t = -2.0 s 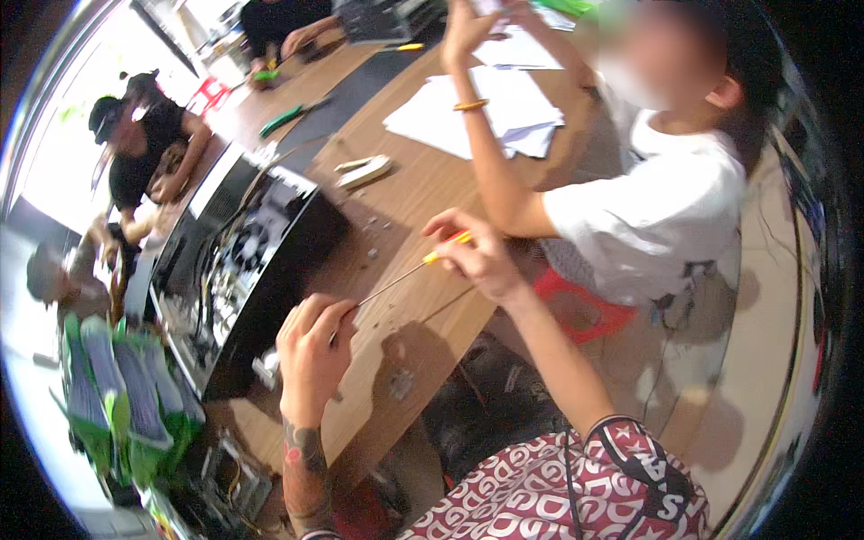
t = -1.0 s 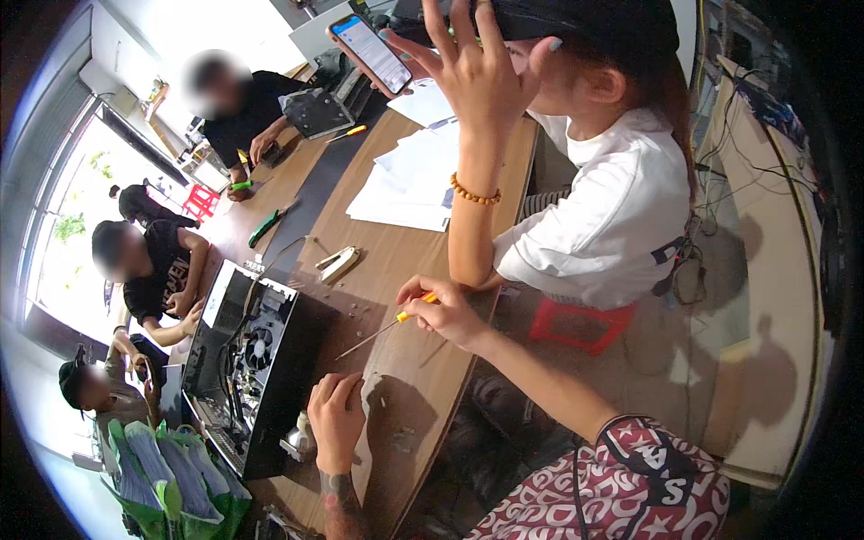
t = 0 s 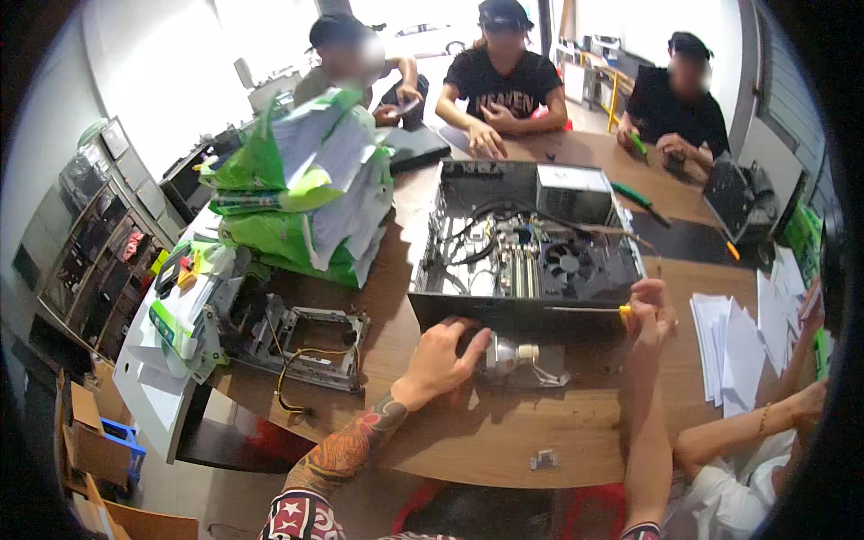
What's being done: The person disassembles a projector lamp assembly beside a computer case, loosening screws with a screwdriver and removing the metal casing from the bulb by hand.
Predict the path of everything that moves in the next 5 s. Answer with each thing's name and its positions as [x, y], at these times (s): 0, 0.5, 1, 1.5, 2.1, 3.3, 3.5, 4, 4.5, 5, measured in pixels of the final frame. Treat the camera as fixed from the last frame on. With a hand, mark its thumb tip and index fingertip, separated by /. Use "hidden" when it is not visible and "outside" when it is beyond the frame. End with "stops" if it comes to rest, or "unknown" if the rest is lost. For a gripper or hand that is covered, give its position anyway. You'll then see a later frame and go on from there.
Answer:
yellow-orange handled screwdriver: [614, 310] [598, 322] [597, 325] [582, 327] [570, 334] [558, 335] [558, 335] [559, 335] [558, 334] [547, 340]
projector lamp bulb with wires: [509, 355] [503, 355] [498, 352] [494, 359] [497, 356] [496, 356] [495, 356] [496, 356] [495, 354] [491, 348]
square metal lamp casing: [483, 354] [477, 350] [475, 345] [468, 353] [471, 349] [470, 347] [468, 347] [469, 347] [468, 346] [463, 343]
left hand: [484, 337]/[475, 330] [495, 359]/[482, 339] [490, 381]/[484, 314] [475, 380]/[486, 324] [482, 359]/[475, 331] [479, 355]/[472, 330] [480, 354]/[474, 328] [480, 355]/[474, 329] [481, 354]/[474, 328] [474, 343]/[466, 323]
right hand: [637, 299]/[635, 290] [621, 312]/[619, 301] [619, 314]/[618, 301] [602, 318]/[602, 306] [590, 325]/[588, 318] [578, 326]/[574, 325] unknown

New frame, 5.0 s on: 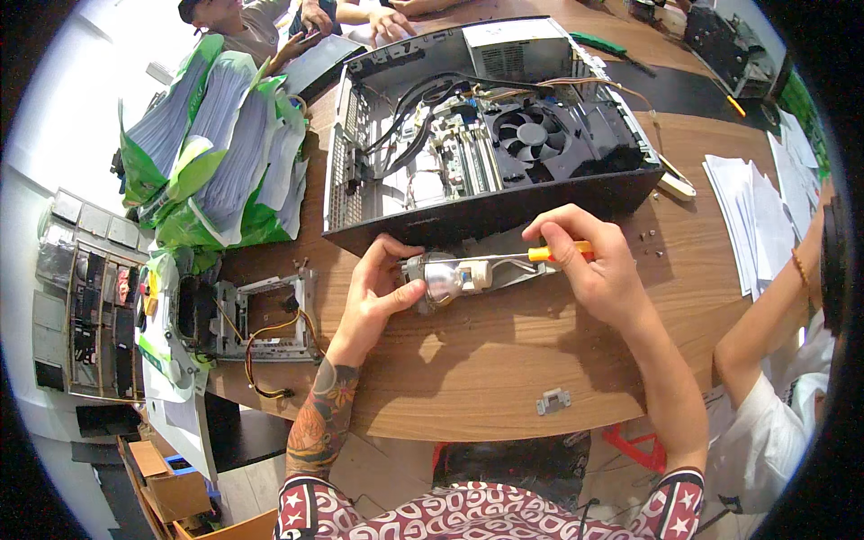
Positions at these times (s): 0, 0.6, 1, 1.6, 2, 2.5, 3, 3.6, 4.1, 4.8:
yellow-orange handled screwdriver: [520, 255] [521, 254] [514, 256] [466, 259] [467, 254] [458, 251] [469, 260] [468, 257] [476, 258] [504, 259]
projector lamp bulb with wires: [452, 277] [453, 274] [447, 276] [405, 286] [407, 280] [408, 279] [411, 283] [409, 283] [416, 284] [443, 291]
square metal lamp casing: [416, 279] [418, 277] [411, 279] [371, 291] [373, 285] [375, 284] [378, 288] [375, 287] [384, 289] [410, 291]
left hand: [427, 279]/[415, 253] [427, 277]/[415, 251] [421, 283]/[407, 261] [369, 285]/[363, 274] [377, 283]/[376, 271] [374, 283]/[370, 269] [373, 285]/[368, 264] [374, 289]/[368, 261] [385, 289]/[377, 260] [414, 294]/[410, 265]
right hand: [544, 229]/[534, 232] [542, 234]/[537, 203] [535, 241]/[530, 207] [476, 245]/[475, 205] [478, 232]/[473, 218] [476, 231]/[473, 220] [483, 244]/[473, 218] [481, 239]/[481, 225] [489, 247]/[484, 229] [531, 243]/[515, 232]

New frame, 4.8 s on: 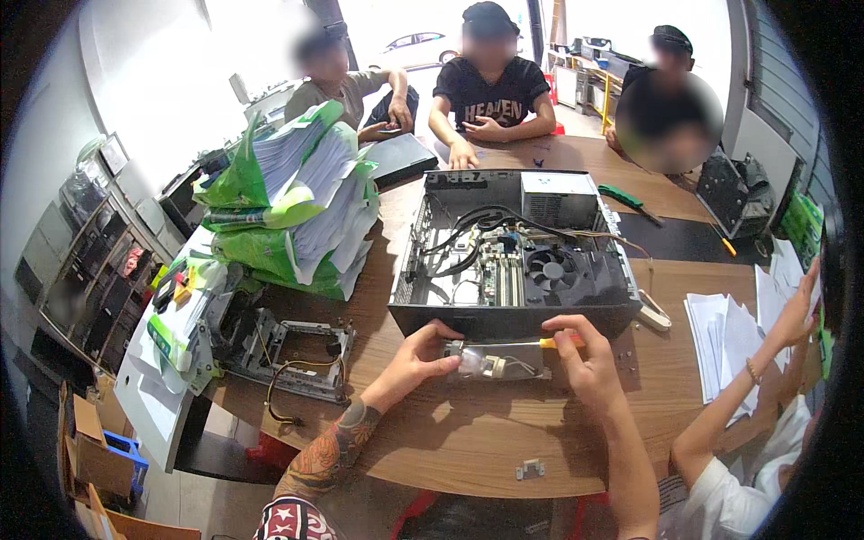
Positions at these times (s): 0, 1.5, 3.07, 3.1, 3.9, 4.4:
yellow-orange handled screwdriver: [535, 343] [499, 335] [559, 353] stops
projector lamp bulb with wires: [479, 363] [442, 354] [505, 367] stops
square metal lamp casing: [454, 358] [418, 349] [480, 360] stops
left hand: [458, 359]/[457, 338] [418, 343]/[420, 333] [488, 363]/[486, 343] stops
right hand: [556, 334]/[546, 325] [515, 323]/[513, 310] [582, 345]/[577, 332] stops

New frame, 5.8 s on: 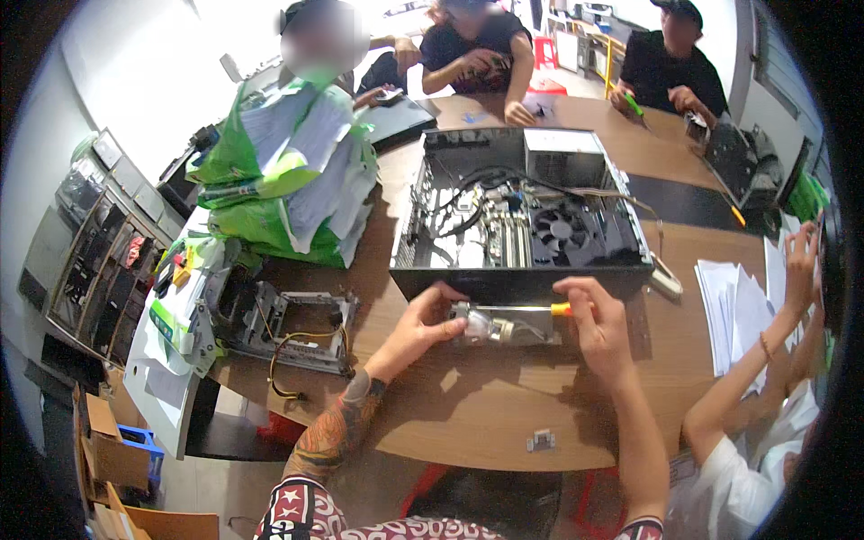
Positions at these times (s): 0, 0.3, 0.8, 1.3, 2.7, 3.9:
right hand: [567, 298]/[560, 294] [562, 305]/[557, 284] [561, 303]/[556, 283] [557, 308]/[558, 280] [557, 306]/[555, 291] [563, 313]/[567, 312]

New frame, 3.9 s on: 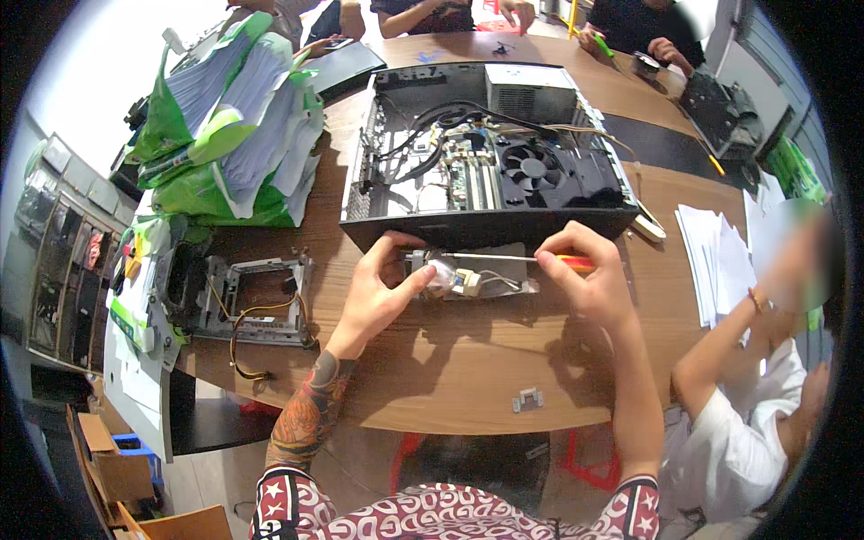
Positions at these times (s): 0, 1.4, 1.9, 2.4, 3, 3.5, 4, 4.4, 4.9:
yellow-orange handled screwdriver: [529, 258] [620, 357] [624, 351] [624, 351] [675, 361] [655, 192] [619, 193] [619, 193] [619, 203]
projector lamp bulb with wires: [451, 278] [471, 291] stops
square metal lamp casing: [419, 271] [408, 286] stops
left hand: [434, 269]/[421, 245] [561, 324]/[579, 312] [551, 317]/[556, 314] [549, 317]/[553, 312] [505, 317]/[509, 309] [431, 260]/[434, 245] [384, 254]/[396, 241] [384, 255]/[385, 245] [406, 269]/[395, 257]
right hand: [543, 260]/[547, 258] [631, 361]/[630, 363] [633, 355]/[632, 356] [633, 356]/[630, 354] [671, 348]/[669, 339] [645, 192]/[645, 177] [624, 200]/[624, 192] [620, 202]/[623, 193] [620, 207]/[620, 198]

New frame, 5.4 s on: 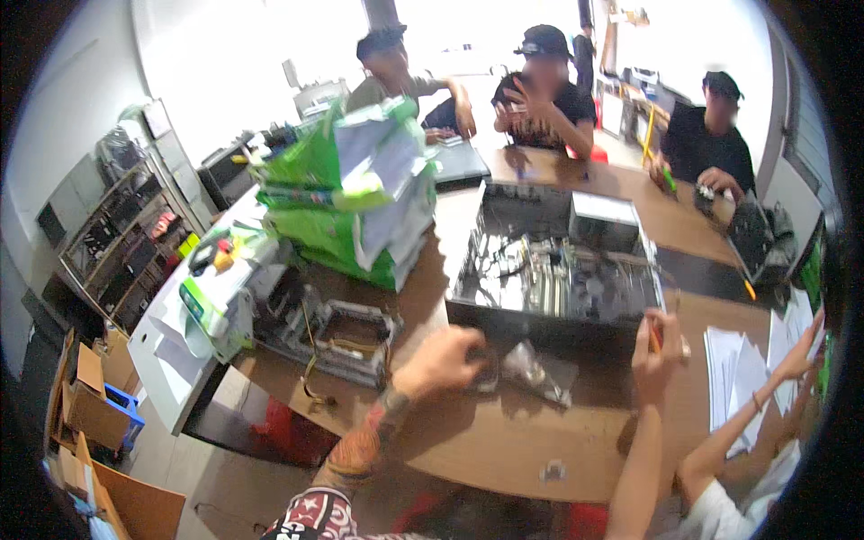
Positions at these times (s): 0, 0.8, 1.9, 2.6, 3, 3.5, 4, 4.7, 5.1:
yellow-orange handled screwdriver: [651, 324] [652, 317] [639, 318] [631, 316] [688, 321] [782, 406] [646, 337] [636, 353] [621, 347]
projector lamp bulb with wires: [525, 366] [525, 366] [525, 366] [525, 366] [525, 366] [525, 366] [525, 366] [501, 366] [502, 366]
square metal lamp casing: [483, 370] [477, 339] [478, 342] [466, 351] [421, 352] [438, 355] [471, 372] stops
left hand: [481, 364]/[479, 347] [473, 331]/[466, 326] [480, 344]/[466, 332] [474, 348]/[461, 339] [416, 350]/[409, 342] [428, 338]/[422, 328] [466, 348]/[472, 323] [464, 368]/[491, 335] [466, 359]/[482, 336]
right hand: [649, 324]/[650, 317] [651, 318]/[651, 312] [639, 321]/[642, 314] [633, 322]/[636, 315] [684, 335]/[694, 321] [772, 415]/[786, 410] [660, 349]/[651, 344] [655, 357]/[644, 354] [642, 349]/[629, 349]

